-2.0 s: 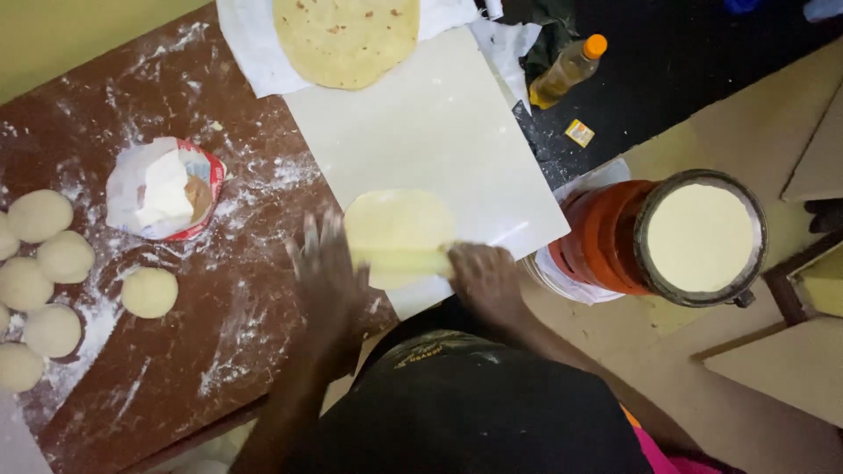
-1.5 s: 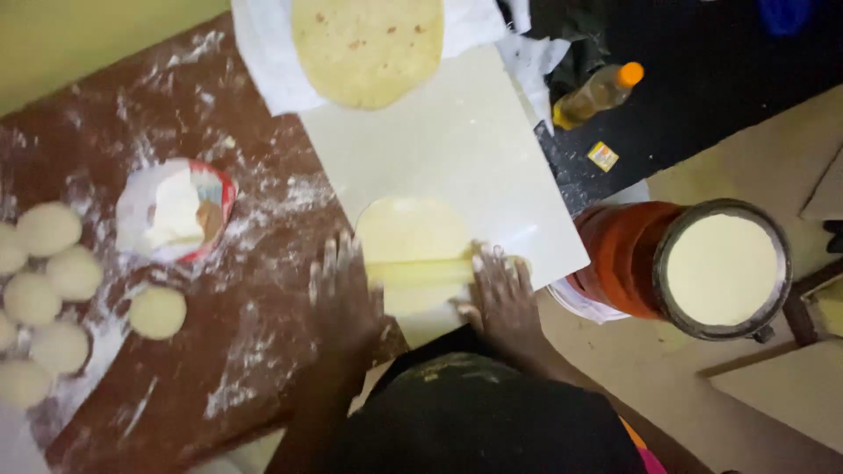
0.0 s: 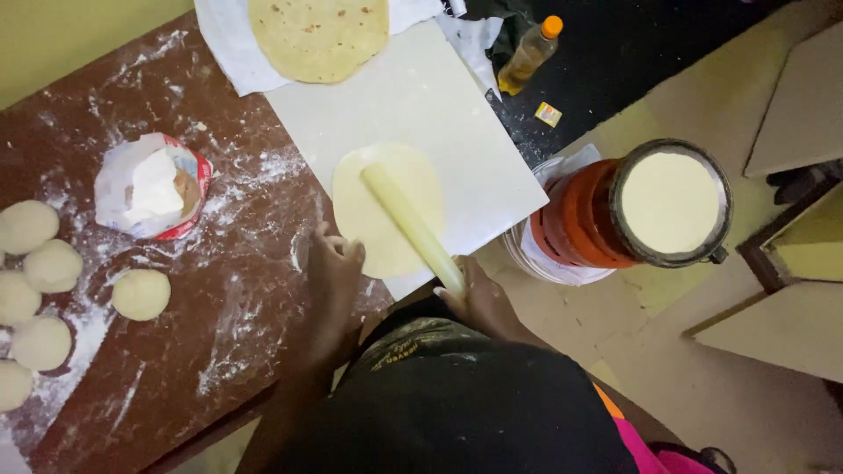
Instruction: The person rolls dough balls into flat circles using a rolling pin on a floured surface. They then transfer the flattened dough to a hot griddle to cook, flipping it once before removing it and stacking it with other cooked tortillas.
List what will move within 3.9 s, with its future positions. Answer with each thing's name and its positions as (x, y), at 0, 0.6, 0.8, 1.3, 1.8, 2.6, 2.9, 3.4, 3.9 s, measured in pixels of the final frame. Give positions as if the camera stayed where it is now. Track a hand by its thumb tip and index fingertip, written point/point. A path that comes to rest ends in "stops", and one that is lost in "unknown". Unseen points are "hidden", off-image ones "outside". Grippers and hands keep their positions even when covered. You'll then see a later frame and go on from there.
pale yellow rolling pin: (420, 237) (434, 231) (418, 256) (453, 187) (402, 247) (394, 161) (411, 209) (421, 232) (422, 230)
raw flat dough circle: (389, 211) (416, 198) (389, 230) (391, 220) (390, 222) (391, 208) (394, 205) (395, 214) (397, 215)
left hand: (364, 246)/(329, 225) (391, 236)/(364, 204) (335, 250)/(314, 213) (445, 235)/(407, 188) (363, 252)/(325, 209) (344, 114)/(299, 62) (377, 232)/(338, 184) (353, 242)/(338, 234) (353, 244)/(348, 246)
right hand: (437, 298)/(454, 263) (466, 247)/(459, 255) (459, 260)/(446, 299) (481, 232)/(496, 205) (443, 264)/(440, 239) (429, 119)/(445, 78) (446, 222)/(460, 183) (449, 286)/(460, 268) (448, 275)/(447, 275)

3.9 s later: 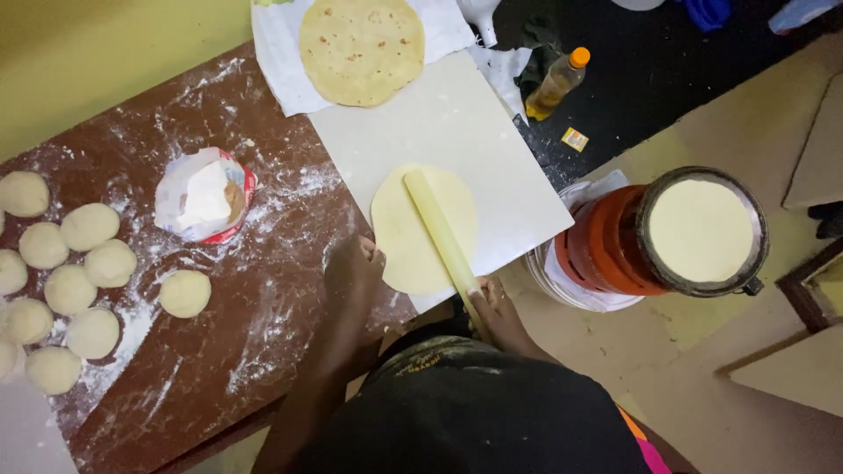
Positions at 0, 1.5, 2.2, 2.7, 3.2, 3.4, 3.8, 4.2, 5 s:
pale yellow rolling pin: (447, 244) (505, 164) (437, 170) (439, 154) (454, 177) (456, 186) (461, 224) (442, 271) (487, 226)
raw flat dough circle: (424, 228) (441, 221) (439, 209) (443, 204) (447, 194) (447, 203) (449, 222) (443, 215) (485, 197)
left hand: (380, 255)/(375, 256) (489, 221)/(458, 170) (379, 118)/(340, 73) (388, 97)/(351, 50) (420, 176)/(384, 124) (423, 174)/(385, 121) (429, 225)/(395, 185) (415, 299)/(385, 259) (551, 222)/(540, 195)
right hand: (471, 289)/(470, 289) (528, 216)/(542, 188) (476, 137)/(489, 100) (478, 102)/(492, 75) (483, 168)/(513, 132) (484, 179)/(516, 137) (495, 217)/(525, 178) (484, 306)/(498, 279) (527, 261)/(518, 262)

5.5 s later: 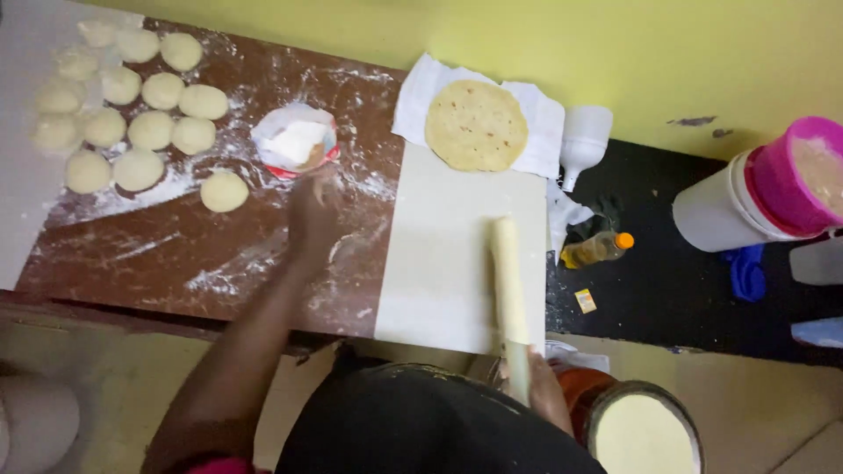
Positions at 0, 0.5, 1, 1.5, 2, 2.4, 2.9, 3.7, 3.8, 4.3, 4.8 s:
pale yellow rolling pin: (511, 311) (501, 267) (491, 271) (402, 279) (403, 275) (407, 298) (492, 284) (428, 240) (421, 270) (432, 219) (411, 308)
raw flat dough circle: (508, 279) (491, 224) (482, 230) (381, 245) (392, 245) (364, 271) (409, 275) (416, 259) (414, 265) stops
left hand: (326, 188)/(334, 170) (323, 137)/(310, 150) (413, 269)/(406, 219) (311, 250)/(354, 252) (399, 301)/(399, 278) (406, 301)/(369, 258) (457, 325)/(465, 277) (403, 190)/(388, 141) (389, 255)/(377, 206) (407, 164)/(385, 118) (372, 326)/(356, 299)
right hand: (524, 349)/(502, 359) (517, 298)/(484, 303) (504, 292)/(478, 301) (446, 315)/(447, 286) (416, 311)/(423, 302) (425, 330)/(427, 317) (484, 335)/(507, 323) (470, 218)/(494, 190) (453, 297)/(474, 252) (477, 183)/(506, 151) (454, 338)/(464, 312)

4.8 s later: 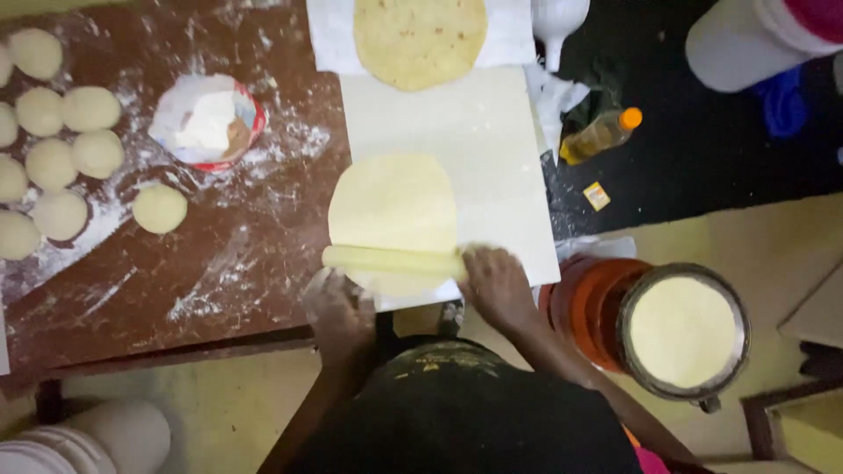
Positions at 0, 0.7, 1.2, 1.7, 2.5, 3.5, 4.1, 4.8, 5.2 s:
pale yellow rolling pin: (408, 262) (428, 237) (398, 242) (452, 184) (482, 179) (482, 179) (482, 179) (431, 261) (425, 281)
raw flat dough circle: (393, 222) (431, 214) (346, 248) (390, 225) (392, 223) (399, 223) (399, 223) (401, 224) (426, 233)
left hand: (371, 297)/(343, 276) (442, 248)/(452, 231) (308, 200)/(302, 199) (450, 254)/(424, 202) (464, 270)/(451, 215) (469, 295)/(444, 245) (404, 276)/(360, 240) (361, 215)/(348, 208) (363, 227)/(351, 193)
right hand: (459, 282)/(463, 253) (464, 271)/(465, 261) (440, 289)/(436, 274) (473, 238)/(489, 214) (608, 329)/(634, 338) (645, 338)/(686, 319) (594, 267)/(614, 255) (446, 307)/(443, 293) (448, 302)/(435, 297)

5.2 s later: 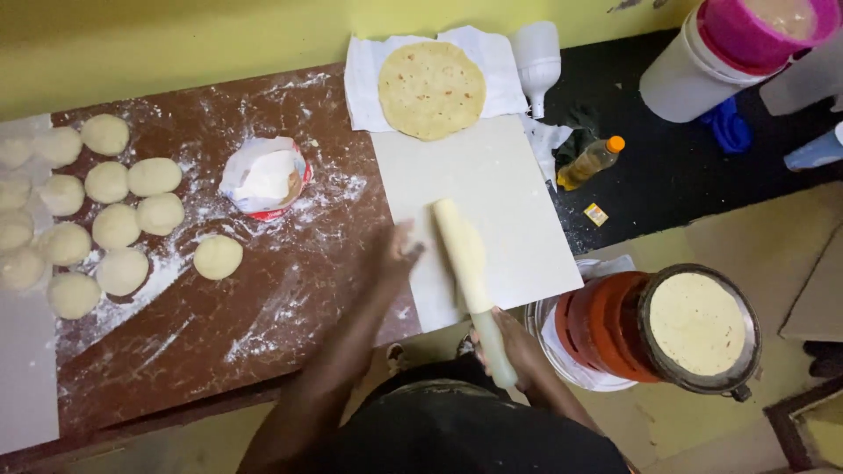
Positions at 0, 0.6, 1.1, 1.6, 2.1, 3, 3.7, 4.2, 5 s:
pale yellow rolling pin: (474, 292) (482, 230) (482, 226) (451, 193) (464, 216) (475, 269) (464, 289) (515, 212) (465, 188)
raw flat dough circle: (464, 254) (440, 245) (441, 243) (445, 240) (453, 249) (449, 244) (418, 259) (450, 237) (452, 234)
left hand: (421, 244)/(403, 219) (480, 278)/(449, 231) (495, 316)/(486, 264) (404, 153)/(372, 111) (431, 208)/(395, 172) (405, 231)/(400, 239) (407, 218)/(392, 208) (502, 260)/(483, 216) (427, 133)/(400, 90)
right hand: (494, 313)/(478, 313) (503, 276)/(518, 258) (520, 273)/(530, 248) (482, 169)/(500, 129) (488, 205)/(505, 171) (483, 317)/(482, 313) (491, 306)/(490, 301) (537, 258)/(554, 239) (507, 155)/(525, 123)

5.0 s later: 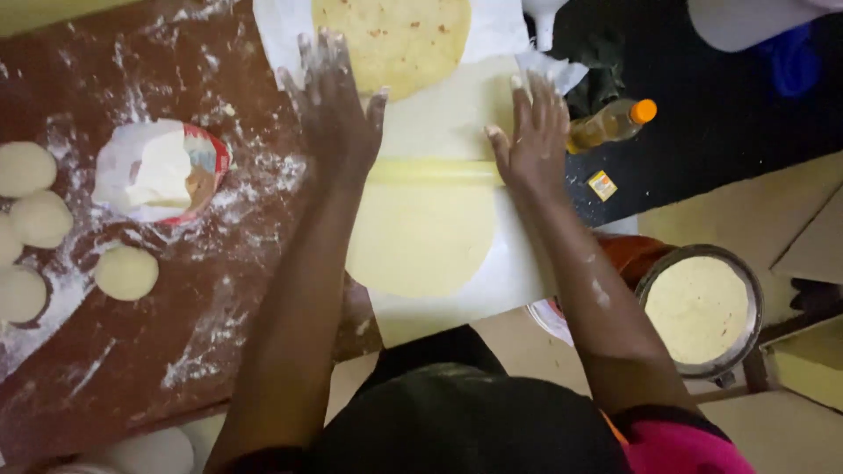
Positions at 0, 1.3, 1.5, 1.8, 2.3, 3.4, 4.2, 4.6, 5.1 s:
pale yellow rolling pin: (435, 172) (285, 253) (283, 257) stops
lightly cooked pale tortilla: (697, 309) (697, 309) (697, 309) (694, 308) (683, 313) (686, 309) (687, 318) (541, 255) (406, 51)
left hand: (383, 93)/(334, 36) (334, 337)/(278, 301) (360, 329)/(296, 301) (467, 327)/(429, 283) (520, 345)/(482, 303) (511, 352)/(477, 314) (527, 342)/(512, 307) (424, 248)/(470, 225) (321, 40)/(342, 36)
right hand: (492, 126)/(517, 81) (490, 317)/(507, 284) (581, 302)/(607, 281) (660, 301)/(709, 305) (684, 321)/(683, 293) (659, 310)/(686, 285) (654, 330)/(647, 318) (637, 228)/(604, 220) (490, 6)/(475, 9)

